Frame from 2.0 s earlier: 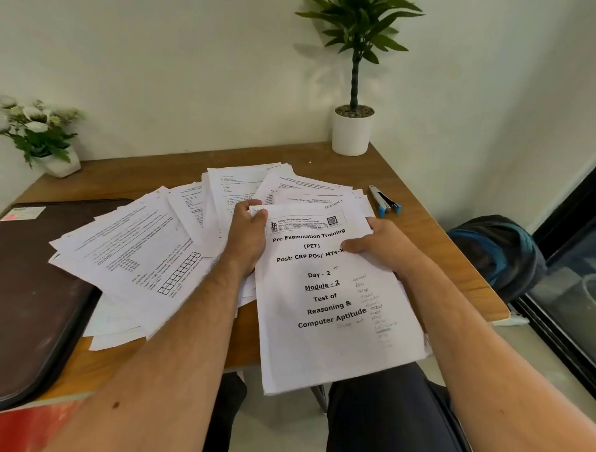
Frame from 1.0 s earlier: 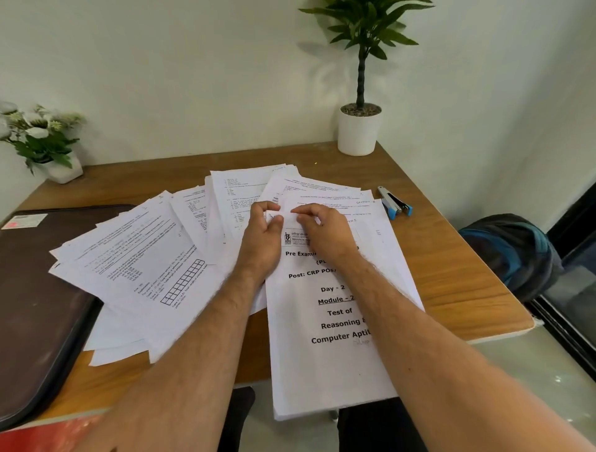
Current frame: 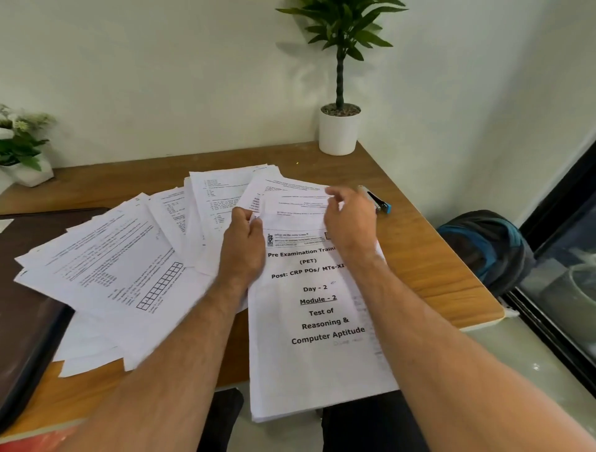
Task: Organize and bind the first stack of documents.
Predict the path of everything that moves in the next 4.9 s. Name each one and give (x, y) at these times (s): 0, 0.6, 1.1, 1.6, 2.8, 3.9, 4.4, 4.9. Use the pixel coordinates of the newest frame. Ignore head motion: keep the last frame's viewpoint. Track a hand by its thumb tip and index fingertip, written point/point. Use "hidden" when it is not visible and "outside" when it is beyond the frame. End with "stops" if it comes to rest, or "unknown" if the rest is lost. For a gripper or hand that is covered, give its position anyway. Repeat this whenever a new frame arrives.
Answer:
paper stack with Pre Examination Training cover: (317, 306) (324, 305) (331, 306) (324, 302) (319, 305) (328, 305) stops
small blue and silver stapler: (376, 200) (380, 199) (385, 181) (289, 215) (283, 220) (285, 208) (273, 215) (266, 213)
left hand: (255, 215)/(256, 219) (261, 217)/(262, 222) (268, 216)/(268, 223) (263, 209)/(266, 213) (265, 225)/(266, 219) (258, 221)/(259, 218) (258, 220)/(259, 224) (255, 225)/(257, 227)
right hand: (334, 197)/(328, 187) (385, 214)/(394, 206) (371, 181)/(384, 167) (284, 224)/(280, 203) (282, 227)/(277, 210) (273, 220)/(274, 193) (271, 229)/(268, 208) (269, 224)/(258, 208)

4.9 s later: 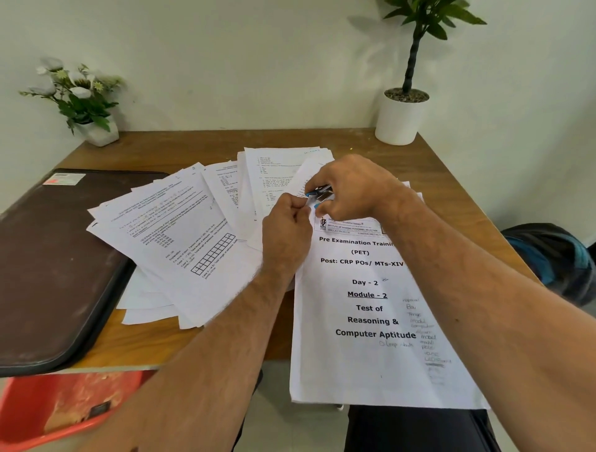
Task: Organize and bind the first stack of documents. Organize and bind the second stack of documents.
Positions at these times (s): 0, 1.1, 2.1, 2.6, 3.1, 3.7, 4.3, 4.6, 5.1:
paper stack with Pre Examination Training cover: (367, 300) (368, 304) (368, 311) (364, 309) (349, 294) (378, 257) (446, 269) (438, 274) (432, 279)
small blue and silver stapler: (320, 195) (319, 197) (336, 185) (328, 195) hidden hidden (343, 196) stops
left hand: (302, 207)/(304, 209) (306, 206)/(305, 209) (311, 200)/(309, 201) (304, 201)/(305, 204) (296, 195)/(303, 196) (306, 157)/(325, 169) (388, 221)/(400, 234) (383, 225)/(382, 242) (373, 227)/(377, 239)
right hand: (318, 208)/(307, 190) (318, 199)/(309, 195) (333, 196)/(333, 173) (333, 178)/(332, 165) (384, 207)/(409, 173) (435, 219)/(427, 224) (499, 235)/(515, 232) (481, 244)/(495, 230) (479, 247)/(494, 233)

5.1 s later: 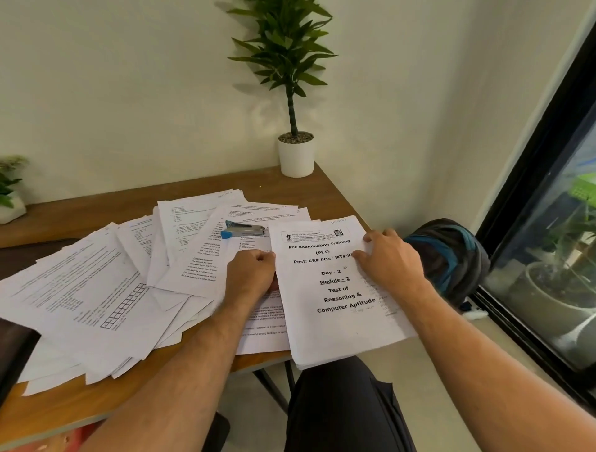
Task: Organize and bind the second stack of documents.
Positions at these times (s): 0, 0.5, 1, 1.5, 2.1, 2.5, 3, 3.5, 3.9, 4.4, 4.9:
small blue and silver stapler: (243, 230) (243, 230) (243, 230) (243, 230) (243, 230) (186, 243) (269, 208) (274, 213) stops
sheets with dense printed answer text: (265, 308) (257, 296) (254, 288) (236, 294) (217, 302) (212, 308) (220, 304) (212, 306) (202, 313) (197, 309) (195, 314)
left hand: (268, 251)/(274, 260) (263, 271)/(231, 256) (236, 251)/(224, 248) (198, 262)/(192, 265) (161, 261)/(153, 264) (177, 252)/(162, 248) (187, 257)/(158, 245) (185, 260)/(161, 248) (147, 246)/(149, 246) (156, 248)/(153, 250) (150, 245)/(140, 236)
right hand: (354, 249)/(366, 236) (291, 256)/(303, 248) (263, 265)/(284, 247) (265, 262)/(276, 254) (237, 259)/(241, 242) (188, 244)/(198, 227) (274, 210)/(286, 211) (209, 241)/(191, 209) (179, 254)/(181, 242) (182, 241)/(178, 209) (166, 254)/(162, 242)

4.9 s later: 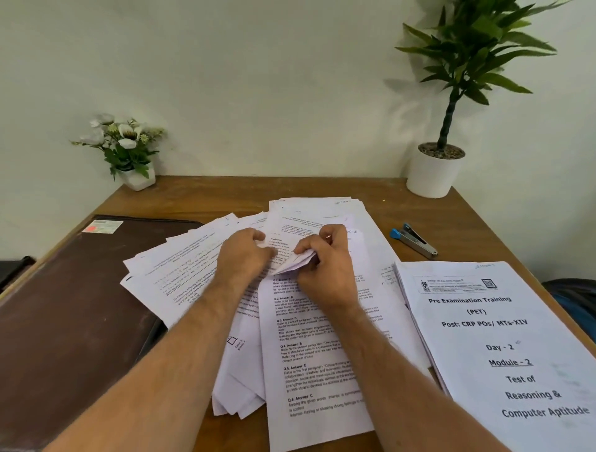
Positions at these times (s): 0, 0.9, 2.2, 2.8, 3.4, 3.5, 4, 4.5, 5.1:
sheets with dense printed answer text: (315, 343) (311, 337) (313, 322) (312, 312) (312, 319) (311, 317) (315, 319) (310, 320) (313, 317)
left hand: (275, 248)/(264, 234) (263, 256)/(269, 263) (288, 251)/(298, 250) (334, 235)/(315, 243) (299, 224)/(286, 216) (294, 221)/(287, 213) (269, 250)/(287, 246) (290, 229)/(274, 232) (304, 224)/(281, 218)
right hand: (294, 265)/(295, 251) (307, 253)/(315, 222) (306, 252)/(336, 202) (294, 254)/(317, 208) (299, 256)/(311, 243) (297, 255)/(308, 239) (308, 250)/(326, 227) (310, 251)/(321, 236) (311, 248)/(321, 235)

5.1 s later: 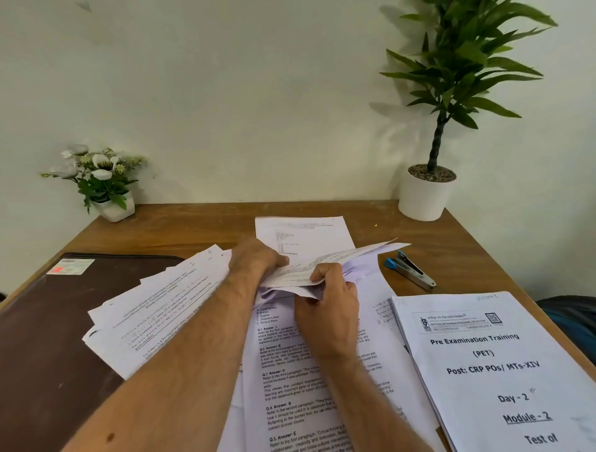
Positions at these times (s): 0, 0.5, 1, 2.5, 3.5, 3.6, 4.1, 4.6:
sheets with dense printed answer text: (304, 371) (304, 379) (308, 378) (279, 411) (279, 411) (279, 411) (279, 411) (288, 319)
sheets with grid diagram on top page: (156, 309) (156, 309) (156, 309) (50, 365) outside outside outside outside
left hand: (292, 258)/(268, 252) (282, 285)/(289, 275) (241, 274)/(239, 256) (90, 183)/(105, 177) (226, 322)/(237, 316) (236, 334)/(246, 328) (211, 347)/(232, 331) (248, 313)/(227, 304)
right hand: (299, 289)/(309, 276) (298, 292)/(330, 244) (305, 290)/(322, 264) (163, 203)/(157, 193) (308, 311)/(301, 275) (305, 337)/(306, 285) (277, 339)/(267, 337) (275, 358)/(273, 351)

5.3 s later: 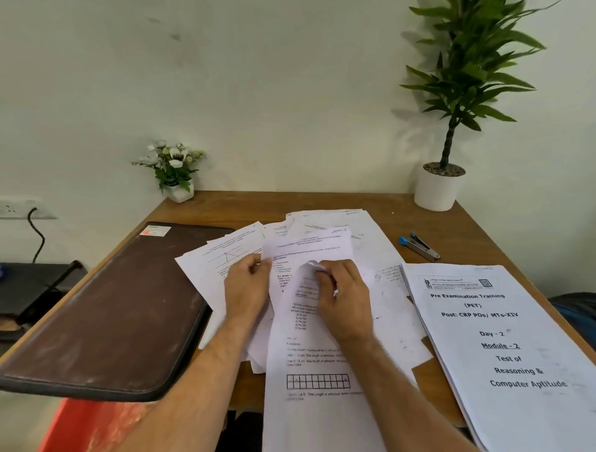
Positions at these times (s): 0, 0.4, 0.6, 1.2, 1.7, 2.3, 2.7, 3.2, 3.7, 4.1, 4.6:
sheets with grid diagram on top page: (321, 356) (312, 340) (312, 342) (308, 345) (310, 342) (314, 351) (316, 350) (316, 336) (296, 291) (292, 288) (302, 269)
left hand: (271, 258)/(276, 265) (262, 264)/(269, 267) (263, 269)/(270, 274) (268, 278)/(279, 274) (284, 275)/(284, 269) (266, 269)/(258, 272) (279, 266)/(276, 271) (265, 260)/(268, 271) (243, 219)/(258, 226) (261, 211)/(263, 200) (233, 213)/(224, 188)
right hand: (320, 270)/(317, 262) (296, 268)/(292, 262) (291, 281)/(291, 275) (297, 281)/(289, 253) (301, 268)/(294, 264) (317, 271)/(312, 263) (317, 268)/(314, 262) (314, 260)/(310, 252) (295, 208)/(283, 174) (290, 189)/(283, 154) (352, 238)/(371, 217)

